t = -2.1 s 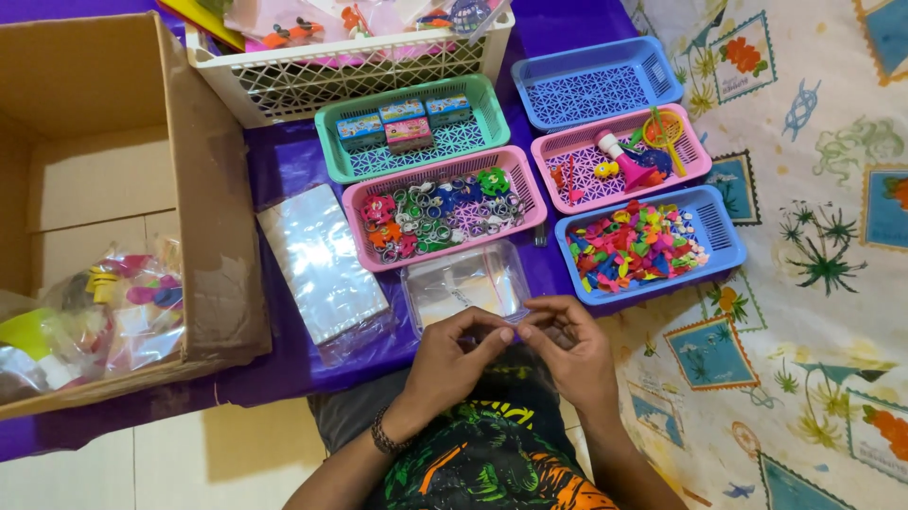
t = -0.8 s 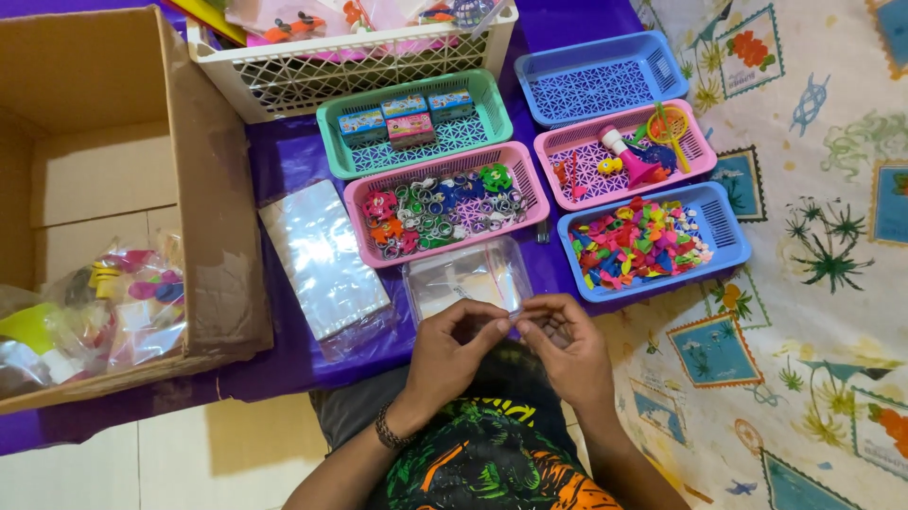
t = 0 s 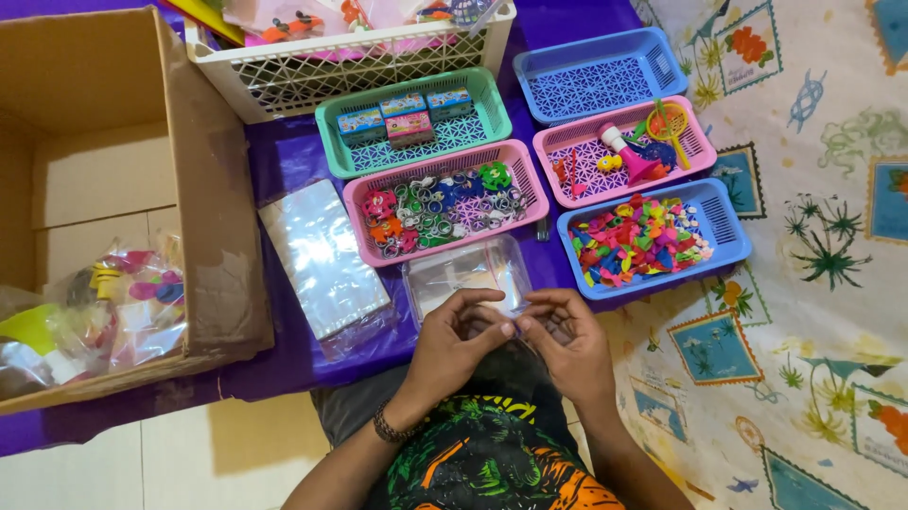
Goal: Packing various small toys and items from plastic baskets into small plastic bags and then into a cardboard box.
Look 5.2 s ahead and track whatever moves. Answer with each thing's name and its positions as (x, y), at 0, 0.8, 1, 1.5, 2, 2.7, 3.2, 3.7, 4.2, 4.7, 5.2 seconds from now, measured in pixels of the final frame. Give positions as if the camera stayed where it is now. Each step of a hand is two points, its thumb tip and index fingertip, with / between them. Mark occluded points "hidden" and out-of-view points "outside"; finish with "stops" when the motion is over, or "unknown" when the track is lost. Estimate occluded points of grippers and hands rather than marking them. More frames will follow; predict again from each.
small clear plastic bag: (512, 346) (500, 335) (496, 337) (478, 359) (451, 309) (456, 301) (444, 296) (438, 295) (440, 301) (432, 297) (417, 290)
left hand: (512, 329)/(504, 292) (491, 321)/(490, 302) (494, 325)/(496, 308) (487, 324)/(483, 304) (454, 332)/(394, 238) (418, 277)/(433, 227) (407, 281)/(417, 232) (404, 280)/(407, 234) (408, 287)/(420, 234) (393, 284)/(407, 238) (379, 275)/(387, 232)
right hand: (524, 319)/(533, 296) (512, 320)/(521, 324) (504, 340)/(506, 315) (494, 348)/(489, 338) (480, 315)/(476, 285) (488, 360)/(483, 293) (489, 394)/(475, 319) (474, 375)/(467, 295) (486, 356)/(468, 304) (498, 336)/(485, 292) (473, 195)/(465, 180)

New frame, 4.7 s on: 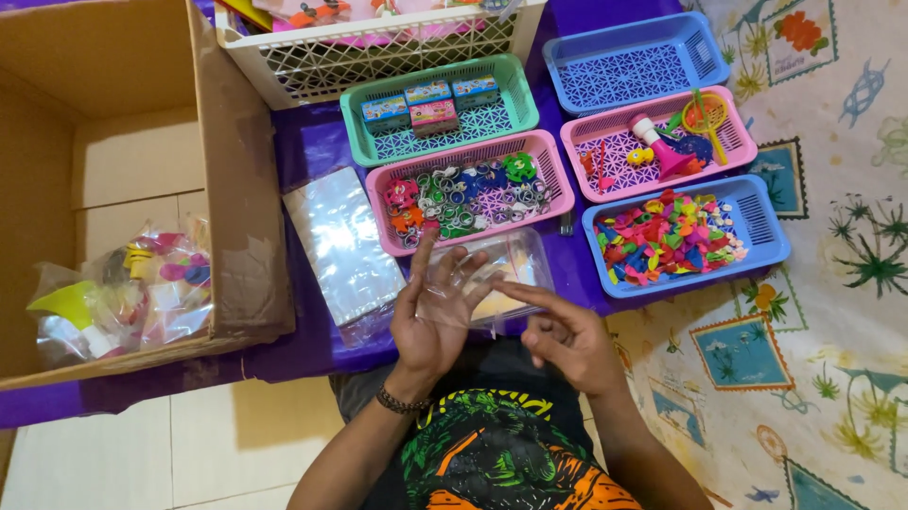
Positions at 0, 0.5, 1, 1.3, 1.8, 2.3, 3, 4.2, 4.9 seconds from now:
small clear plastic bag: (454, 290) (439, 282) (437, 275) (439, 274) (439, 275) (439, 274) (441, 274) (454, 290) (469, 290)
blue cartoon keychain: (491, 174) (491, 174) (482, 174) (502, 187) (492, 187) (504, 229) (518, 256) (484, 292) (458, 292)
left hand: (415, 277)/(431, 230) (402, 267)/(410, 223) (404, 255)/(414, 214) (404, 255)/(415, 214) (404, 256)/(414, 216) (403, 255)/(415, 215) (403, 255)/(416, 215) (415, 267)/(428, 223) (428, 269)/(446, 227)
right hand: (520, 333)/(509, 287) (498, 187)/(490, 172) (496, 187)/(493, 173) (512, 201)/(510, 189) (508, 184)/(504, 174) (533, 232)/(519, 207) (506, 255)/(507, 233) (498, 300)/(503, 266) (488, 292)/(475, 282)

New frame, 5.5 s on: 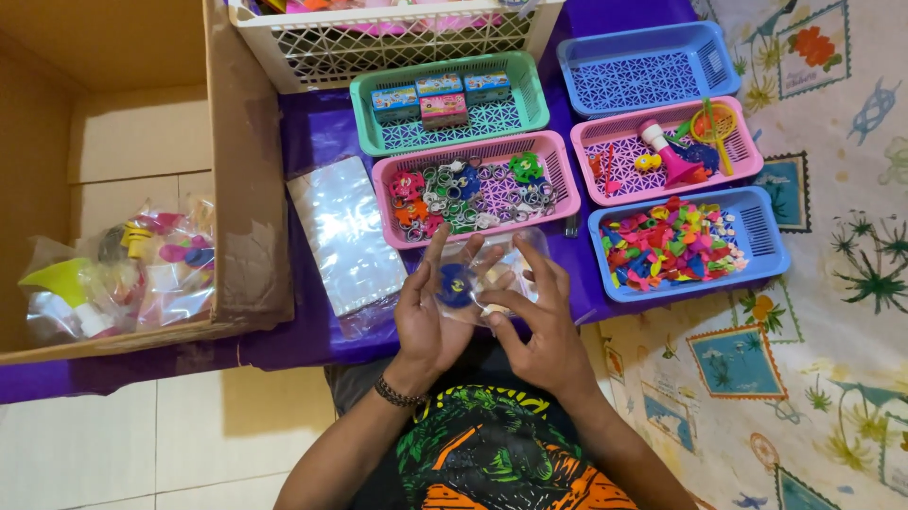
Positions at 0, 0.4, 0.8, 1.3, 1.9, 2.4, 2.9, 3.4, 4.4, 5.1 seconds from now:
small clear plastic bag: (465, 289) (458, 288) (419, 275) (413, 275) (422, 275) (423, 275) (448, 285) (456, 281) (434, 277) (438, 280)
blue cartoon keychain: (454, 286) (445, 283) (402, 273) (396, 273) (406, 272) (407, 274) (434, 286) (434, 283) (415, 277) (417, 280)
white keychain: (487, 220) (487, 220) (487, 220) (494, 215) (502, 210) (522, 213) (474, 284) (455, 280) (426, 263) (430, 265)
left hand: (424, 265)/(446, 224) (416, 265)/(442, 223) (364, 260)/(386, 213) (360, 263)/(381, 216) (372, 260)/(393, 216) (373, 262)/(396, 218) (407, 271)/(423, 224) (402, 269)/(423, 227) (387, 259)/(419, 221) (391, 261)/(424, 223)
right hand: (493, 313)/(478, 299) (489, 322)/(469, 296) (521, 255)/(519, 242) (482, 220)/(480, 217) (505, 201)/(497, 189) (526, 202)/(516, 191) (484, 279)/(489, 272) (528, 295)/(472, 293) (514, 190)/(497, 182) (501, 173)/(501, 165)

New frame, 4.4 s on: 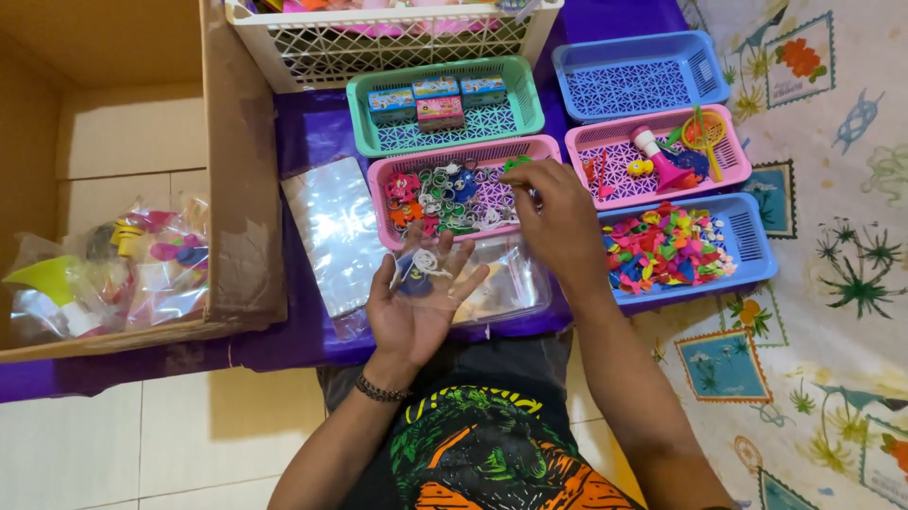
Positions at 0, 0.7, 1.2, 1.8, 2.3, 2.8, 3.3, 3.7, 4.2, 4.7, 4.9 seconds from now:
small clear plastic bag: (433, 276) (438, 279) (444, 280) (444, 278) (449, 282) (455, 281) (456, 281) (468, 287) (478, 287) (490, 290) (496, 288)
blue cartoon keychain: (414, 276) (416, 279) (421, 279) (421, 279) (425, 282) (431, 281) (431, 281) (443, 289) (458, 286) (476, 292) (484, 297)
white keychain: (426, 262) (429, 264) (435, 265) (434, 263) (439, 266) (442, 265) (442, 264) (457, 272) (472, 276) (488, 279) (491, 277)
dark keychain with metal rings: hidden (503, 168) (521, 247) (524, 282) (512, 293) (506, 290) (503, 296) (495, 292) (497, 288) (513, 286) (519, 285)
left hand: (386, 257)/(418, 221) (391, 259)/(423, 223) (397, 260)/(432, 224) (395, 261)/(430, 224) (402, 260)/(435, 226) (409, 262)/(439, 222) (410, 265)/(437, 221) (434, 277)/(457, 226) (462, 284)/(476, 236) (470, 277)/(491, 238) (463, 278)/(483, 239)
right hand: (513, 191)/(497, 182) (500, 175)/(499, 166) (526, 251)/(526, 235) (525, 279)/(523, 268) (529, 282)/(515, 276) (511, 294)/(510, 269) (511, 302)/(514, 277) (503, 299)/(505, 280) (502, 294)/(498, 280) (523, 283)/(529, 273) (535, 284)/(543, 268)

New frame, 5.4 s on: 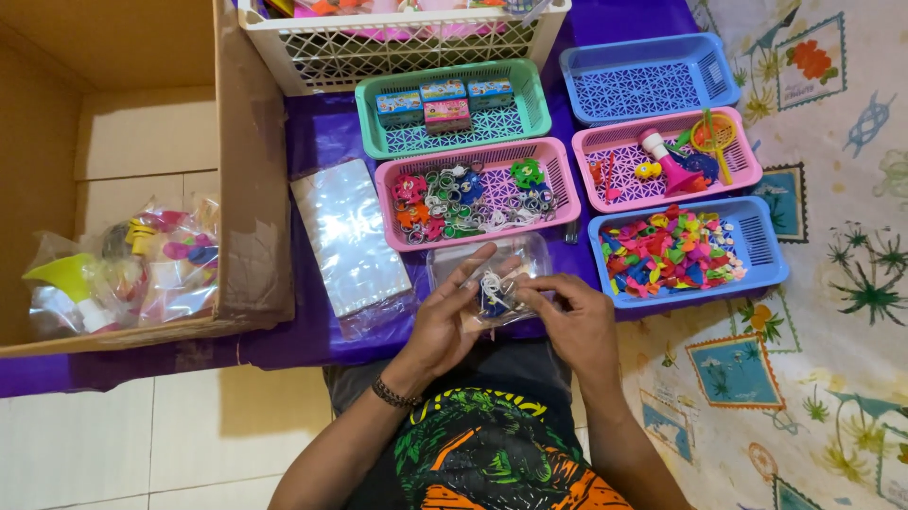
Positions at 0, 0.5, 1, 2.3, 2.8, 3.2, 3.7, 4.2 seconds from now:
small clear plastic bag: (497, 295) (486, 287) (501, 297) (530, 318) (528, 321) (528, 321) (521, 331) (516, 345)
blue cartoon keychain: (492, 303) (480, 294) (492, 311) (529, 337) (530, 338) (530, 336) (524, 347) (527, 354)
white keychain: (491, 286) (474, 273) (492, 295) (520, 331) (520, 337) (519, 335) (510, 346) (504, 360)
dark keychain with metal rings: (509, 295) (499, 292) (504, 314) (544, 324) (544, 328) (544, 326) (537, 338) hidden
left hand: (477, 283)/(492, 242) (470, 279)/(479, 238) (463, 276)/(495, 254) (509, 303)/(521, 290) (508, 293)/(526, 283) (500, 293)/(521, 282) (504, 296)/(522, 291) (523, 310)/(525, 302)
right hand: (517, 292)/(521, 285) (567, 276)/(563, 268) (528, 284)/(538, 258) (563, 299)/(565, 273) (548, 298)/(550, 278) (548, 298)/(552, 278) (535, 296)/(547, 274) (520, 301)/(527, 288)

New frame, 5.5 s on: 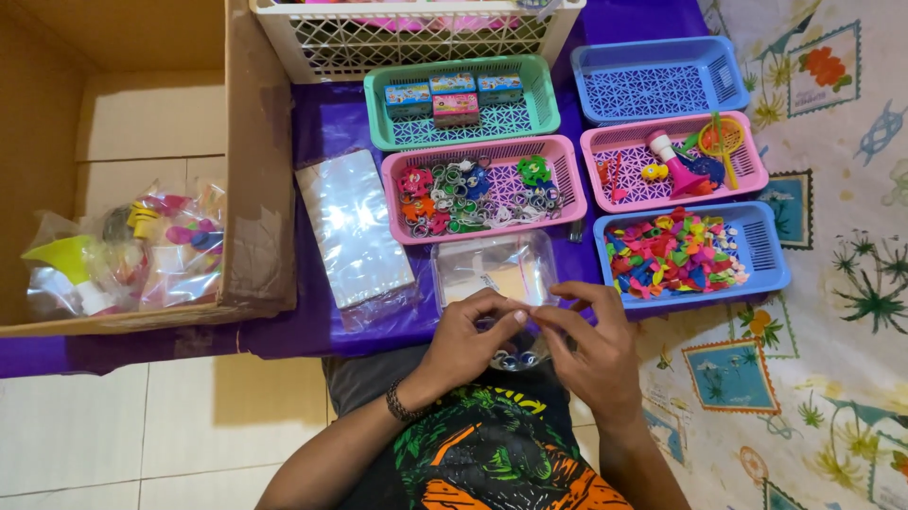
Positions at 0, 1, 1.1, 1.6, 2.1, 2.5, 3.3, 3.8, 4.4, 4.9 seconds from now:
small clear plastic bag: (518, 347) (515, 347) (502, 340) (500, 318) (512, 322) (521, 315) (527, 309) (531, 309) (535, 343) (544, 338)
blue cartoon keychain: (526, 357) (524, 352) (516, 347) (512, 320) (524, 326) (535, 321) (537, 313) (541, 312) (538, 353) (548, 347)
white keychain: (504, 360) (502, 362) (492, 349) (492, 328) (504, 334) (511, 327) (515, 318) (518, 316) (524, 350) (528, 344)
thin clear adhesive backing strip: hidden (586, 303) (635, 270) hidden hidden hidden hidden hidden hidden hidden
left hand: (526, 315)/(528, 308) (520, 312)/(521, 308) (507, 295)/(512, 286) (478, 270)/(491, 258) (494, 281)/(508, 264) (494, 283)/(513, 265) (502, 289)/(509, 267) (504, 290)/(508, 271) (530, 327)/(538, 309) (520, 315)/(531, 304)
right hand: (540, 311)/(534, 310) (610, 284)/(614, 285) (648, 273)/(654, 271) (598, 302)/(575, 292) (586, 288)/(580, 271) (559, 290)/(555, 284) (561, 287)/(560, 279) (568, 283)/(570, 277) (554, 307)/(549, 273) (559, 283)/(562, 250)

